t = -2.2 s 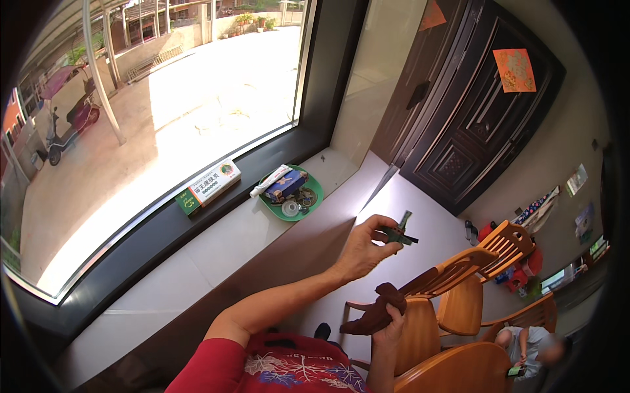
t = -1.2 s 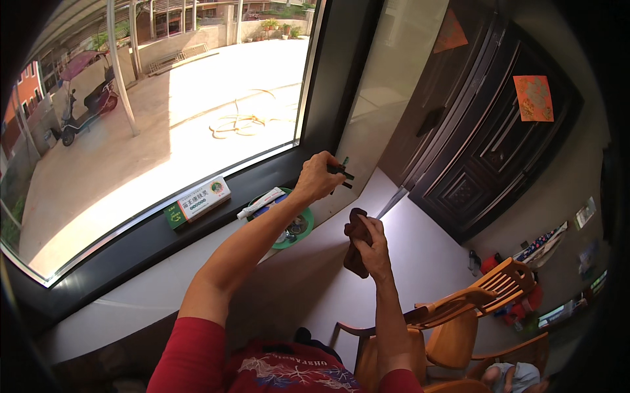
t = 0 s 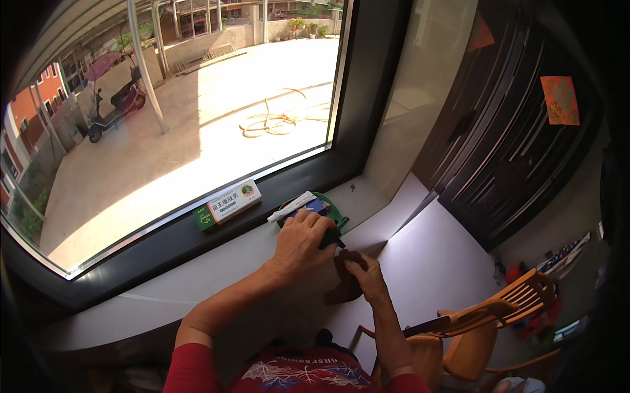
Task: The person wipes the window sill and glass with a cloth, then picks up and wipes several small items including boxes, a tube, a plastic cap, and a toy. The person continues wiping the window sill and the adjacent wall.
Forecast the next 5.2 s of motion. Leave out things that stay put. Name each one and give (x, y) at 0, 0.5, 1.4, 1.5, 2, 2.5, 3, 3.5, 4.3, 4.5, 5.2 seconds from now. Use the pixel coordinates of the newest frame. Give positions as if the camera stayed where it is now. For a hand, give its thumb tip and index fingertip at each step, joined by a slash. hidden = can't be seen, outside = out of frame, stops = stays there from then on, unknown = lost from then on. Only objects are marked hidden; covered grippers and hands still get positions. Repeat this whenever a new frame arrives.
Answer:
brown cleaning cloth: (345, 275) (334, 279) (327, 272) (324, 271) (319, 269) (338, 317) outside outside outside outside outside
dark green and black building-block toy: (335, 234) (333, 223) (331, 226) (331, 226) (335, 221) (359, 285) outside outside outside stops
green plastic dish with small items: (317, 212) (317, 212) (311, 223) (310, 222) (313, 221) (343, 281) outside outside stops
white and green medicine box: (226, 205) (226, 205) (233, 203) (231, 203) (234, 203) (232, 195) (226, 176) (341, 274) outside stops
left hand: (332, 244)/(330, 228) (330, 233)/(326, 215) (244, 218)/(231, 191) (240, 219)/(227, 191) (237, 215)/(226, 192) (232, 202)/(220, 180) (226, 181)/(217, 163) (326, 273)/(327, 248) outside outside outside
right hand: (348, 263)/(342, 255) (335, 262)/(331, 254) (327, 243)/(329, 240) (324, 243)/(327, 241) (319, 241)/(327, 238) (345, 302)/(351, 298) outside outside outside outside outside

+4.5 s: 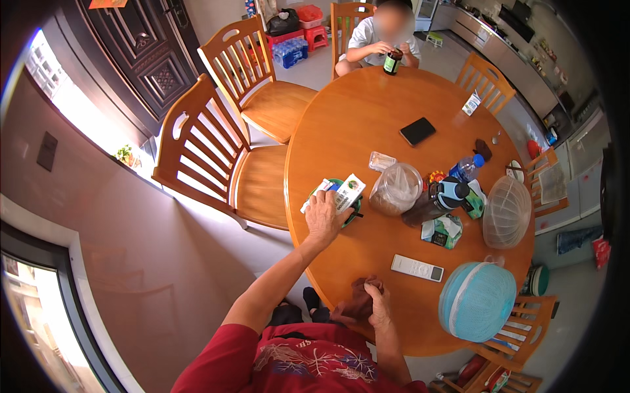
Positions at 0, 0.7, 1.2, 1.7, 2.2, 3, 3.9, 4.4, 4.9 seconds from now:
brown cleaning cloth: (355, 302) (254, 280) (104, 257) (85, 238) (81, 240) (112, 299) hidden hidden (278, 289)
tiny gray plastic piece: (71, 261) (71, 261) (71, 261) (71, 261) (69, 276) (66, 305) (289, 225) (316, 211) hidden
left hand: (350, 212)/(333, 194) (239, 266)/(234, 253) (106, 321)/(99, 322) (83, 269)/(77, 269) (83, 261)/(83, 265) (71, 308)/(72, 306) (291, 229)/(287, 223) (319, 219)/(313, 216) (241, 234)/(241, 233)
right hand: (367, 286)/(366, 285) (256, 278)/(245, 258) (100, 246)/(93, 236) (81, 230)/(76, 220) (81, 233)/(75, 226) (115, 328)/(111, 330) (260, 308)/(251, 304) (290, 305)/(278, 297) (269, 282)/(262, 276)

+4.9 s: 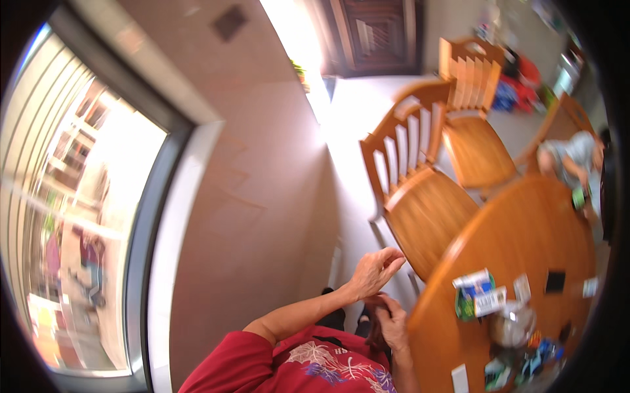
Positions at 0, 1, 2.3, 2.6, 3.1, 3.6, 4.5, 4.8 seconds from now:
brown cleaning cloth: (377, 319) (187, 137) (98, 56) (144, 100) (118, 26) (142, 52) (78, 41) (108, 78)
left hand: (400, 260)/(398, 256) (209, 243)/(178, 226) (196, 243)/(170, 238) (198, 246)/(176, 241) (198, 246)/(178, 242) (196, 249)/(177, 243) (197, 244)/(180, 241) (191, 245)/(164, 236)
right hand: (376, 308)/(375, 298) (190, 151)/(184, 138) (112, 64)/(99, 62) (157, 110)/(151, 107) (123, 33)/(116, 27) (151, 67)/(143, 57) (86, 40)/(75, 39) (108, 86)/(100, 78)

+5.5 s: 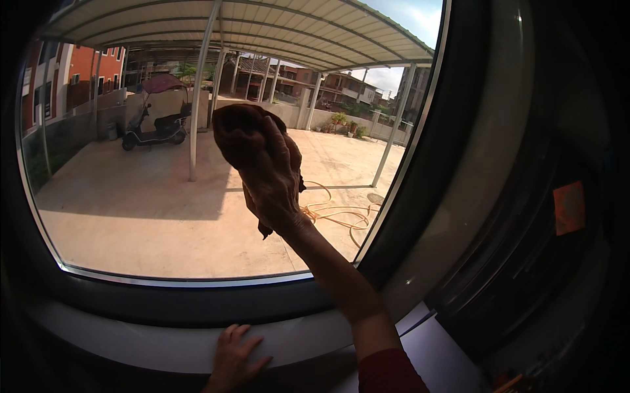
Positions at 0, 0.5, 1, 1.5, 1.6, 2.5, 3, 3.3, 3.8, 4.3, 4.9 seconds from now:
brown cleaning cloth: (248, 136) (402, 86) (275, 94) (203, 177) (277, 181) (211, 174) (138, 233) (283, 65) (109, 199) (107, 183) (75, 234)
left hand: (271, 361)/(261, 341) (270, 363)/(261, 341) (272, 358)/(262, 334) (270, 359)/(263, 338) (267, 360)/(261, 340) (159, 345)/(142, 326) (165, 346)/(146, 326) (165, 344)/(146, 326) (166, 344)/(138, 317) (128, 336)/(103, 313) (114, 330)/(92, 311)
right hand: (253, 165)/(243, 146) (385, 96)/(393, 75) (251, 126)/(263, 92) (197, 204)/(194, 181) (256, 190)/(265, 174) (190, 188)/(188, 162) (159, 246)/(150, 238) (262, 76)/(259, 49) (118, 215)/(101, 200) (121, 195)/(105, 179) (91, 261)/(79, 236)

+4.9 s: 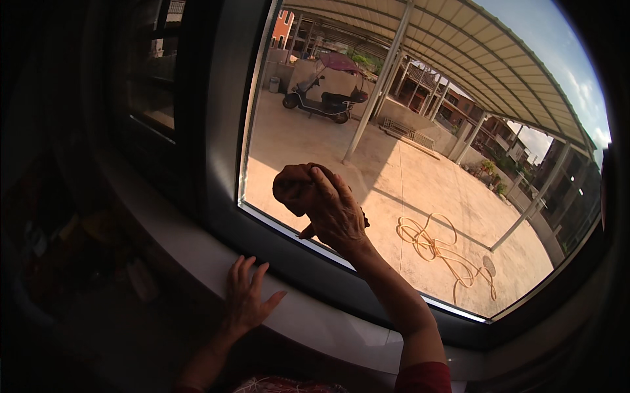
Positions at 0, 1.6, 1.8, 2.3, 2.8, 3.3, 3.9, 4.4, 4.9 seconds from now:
brown cleaning cloth: (300, 191) (306, 143) (307, 69) (242, 203) (260, 227) (373, 286) (477, 335) (463, 325) (437, 340)
left hand: (282, 293)/(266, 266) (283, 293)/(270, 263) (285, 294)/(267, 262) (284, 293)/(256, 259) (278, 289)/(260, 261) (258, 273)/(246, 251) (250, 266)/(241, 251) (257, 273)/(247, 258) (254, 276)/(247, 258)
right hand: (305, 224)/(308, 195) (312, 168)/(308, 141) (302, 95)/(307, 71) (244, 226)/(245, 208) (265, 248)/(263, 239) (368, 306)/(375, 297) (480, 339)/(482, 339) (452, 330)/(459, 321) (449, 347)/(450, 337)

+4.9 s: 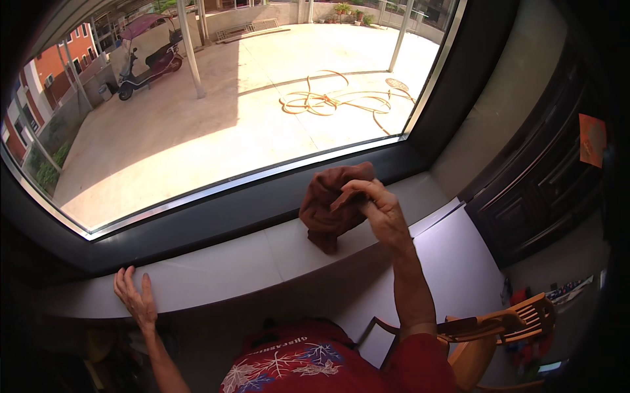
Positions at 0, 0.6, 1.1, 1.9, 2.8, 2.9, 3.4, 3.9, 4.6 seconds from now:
brown cleaning cloth: (333, 203) (392, 196) (253, 252) (90, 290) (187, 264) (197, 258) (117, 230) (104, 239) (106, 276)
left hand: (144, 278)/(131, 269) (145, 276)/(130, 268) (146, 275)/(129, 264) (98, 318)/(88, 307) (118, 294)/(98, 289) (119, 293)/(99, 287) (116, 289)/(104, 279) (100, 286)/(96, 272) (95, 288)/(96, 271)
right hand: (357, 200)/(347, 191) (388, 205)/(402, 179) (264, 271)/(247, 244) (99, 305)/(86, 291) (198, 269)/(183, 261) (205, 247)/(190, 239) (118, 245)/(110, 233) (105, 248)/(100, 236) (110, 297)/(108, 293)

